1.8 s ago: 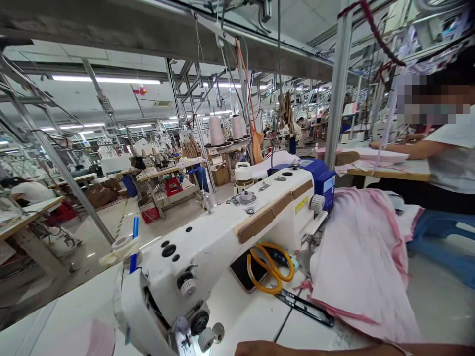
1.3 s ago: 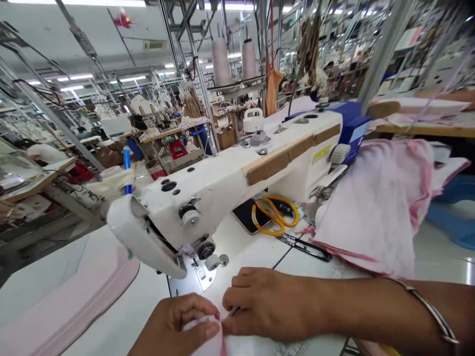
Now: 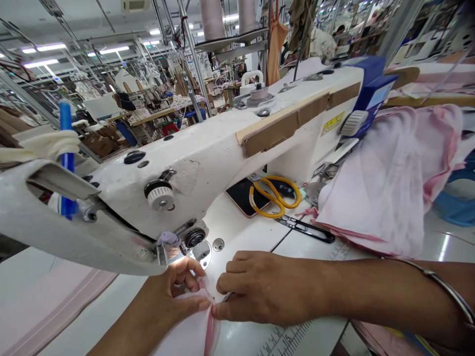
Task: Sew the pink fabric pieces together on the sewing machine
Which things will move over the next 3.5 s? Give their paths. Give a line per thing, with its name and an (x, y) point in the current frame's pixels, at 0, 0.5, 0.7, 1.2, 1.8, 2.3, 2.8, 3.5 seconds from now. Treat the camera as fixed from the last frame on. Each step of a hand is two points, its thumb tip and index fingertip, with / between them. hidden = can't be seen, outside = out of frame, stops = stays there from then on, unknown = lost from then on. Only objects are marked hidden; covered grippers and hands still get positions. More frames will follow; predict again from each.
pink fabric piece: (193, 329) (194, 330) (195, 328) (196, 329) (195, 333) (192, 324) (185, 311) (185, 301)
left hand: (210, 299)/(203, 281) (212, 295)/(203, 277) (212, 293)/(203, 277) (212, 296)/(205, 277) (212, 297)/(205, 278) (190, 295)/(190, 287) unknown
right hand: (231, 309)/(217, 311) (230, 312)/(221, 310) (232, 312)/(221, 311) (228, 299)/(214, 304) (228, 317)/(223, 314) (229, 316)/(218, 316) (212, 284)/(199, 291) (215, 269)/(201, 277)

